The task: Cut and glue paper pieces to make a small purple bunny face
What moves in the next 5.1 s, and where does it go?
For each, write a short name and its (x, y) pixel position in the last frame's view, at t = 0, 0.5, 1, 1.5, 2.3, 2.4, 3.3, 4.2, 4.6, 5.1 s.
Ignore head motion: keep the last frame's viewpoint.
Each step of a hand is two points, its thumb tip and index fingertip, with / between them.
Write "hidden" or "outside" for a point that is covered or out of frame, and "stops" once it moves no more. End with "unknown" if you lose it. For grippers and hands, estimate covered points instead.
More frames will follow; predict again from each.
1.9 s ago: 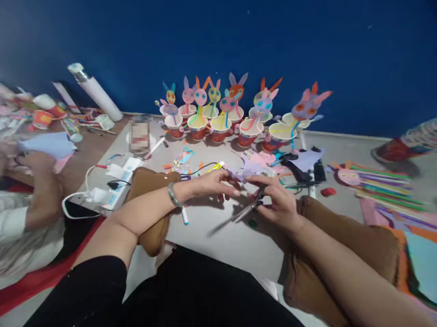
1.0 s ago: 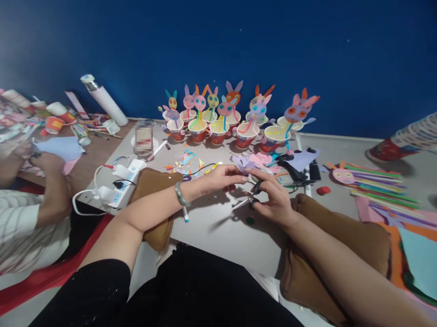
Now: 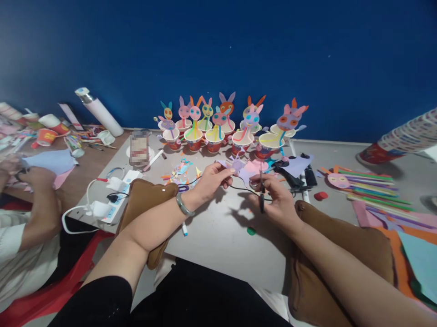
black-handled scissors: (262, 189) (249, 189) stops
left hand: (238, 168)/(232, 172) (240, 168)/(232, 173) (241, 173)/(235, 177) (246, 178)/(239, 184) (244, 178)/(238, 183) (244, 177)/(238, 182) (244, 176)/(235, 182) (242, 175)/(232, 181) stops
right hand: (247, 195)/(260, 194) (238, 201)/(250, 201) (239, 203)/(247, 204) (244, 201)/(248, 203) (244, 200)/(249, 205) (245, 199)/(249, 205) (245, 199)/(250, 205) stops

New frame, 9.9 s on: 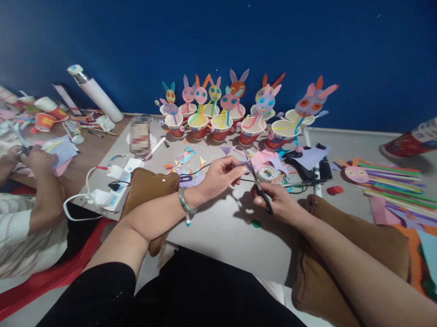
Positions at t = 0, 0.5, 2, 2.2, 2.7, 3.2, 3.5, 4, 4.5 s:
small purple paper piece: (244, 166) (245, 167) (245, 165) (243, 162) (239, 160) (231, 149) (234, 152) (241, 166) (242, 166)
left hand: (251, 166)/(239, 174) (254, 168)/(239, 179) (251, 166)/(238, 170) (249, 163)/(237, 168) (247, 161)/(233, 168) (237, 148)/(225, 156) (240, 152)/(227, 160) (251, 168)/(236, 172) (253, 169)/(237, 173)

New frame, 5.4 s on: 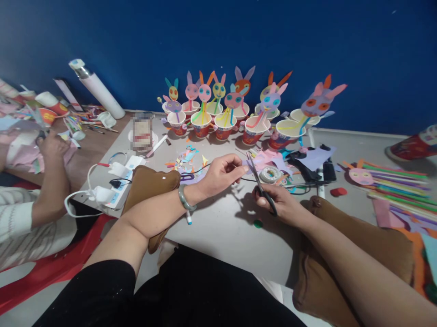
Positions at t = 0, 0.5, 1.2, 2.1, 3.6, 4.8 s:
left hand: (256, 168)/(239, 171) (257, 173)/(240, 176) (256, 171)/(241, 175) (257, 171)/(242, 175) (260, 177)/(245, 176) (254, 175)/(243, 177)

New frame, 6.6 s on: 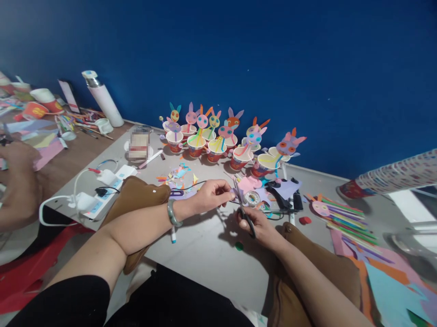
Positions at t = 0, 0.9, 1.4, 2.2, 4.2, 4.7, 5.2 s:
black-handled scissors: (241, 206) (241, 206) (240, 206) (241, 205) (245, 198) (229, 210) (228, 209)
right hand: (237, 221)/(241, 224) (237, 221)/(240, 224) (236, 220)/(241, 224) (236, 221)/(241, 225) (241, 206)/(250, 206) (236, 217)/(240, 214) (235, 216)/(237, 212)

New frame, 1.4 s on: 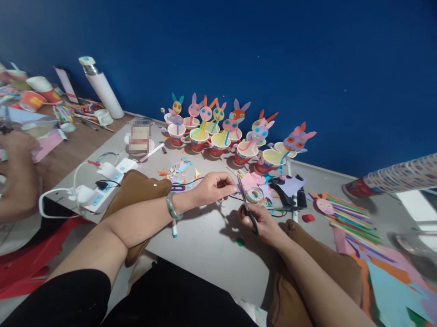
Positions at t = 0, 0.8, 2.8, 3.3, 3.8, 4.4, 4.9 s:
black-handled scissors: (244, 203) (245, 202) (249, 194) (231, 206) (231, 205) (224, 203) (236, 215)
right hand: (240, 217)/(244, 220) (240, 218)/(244, 221) (244, 203)/(254, 203) (239, 213)/(243, 211) (238, 212)/(240, 209) (237, 209)/(232, 204) (251, 223)/(249, 221)

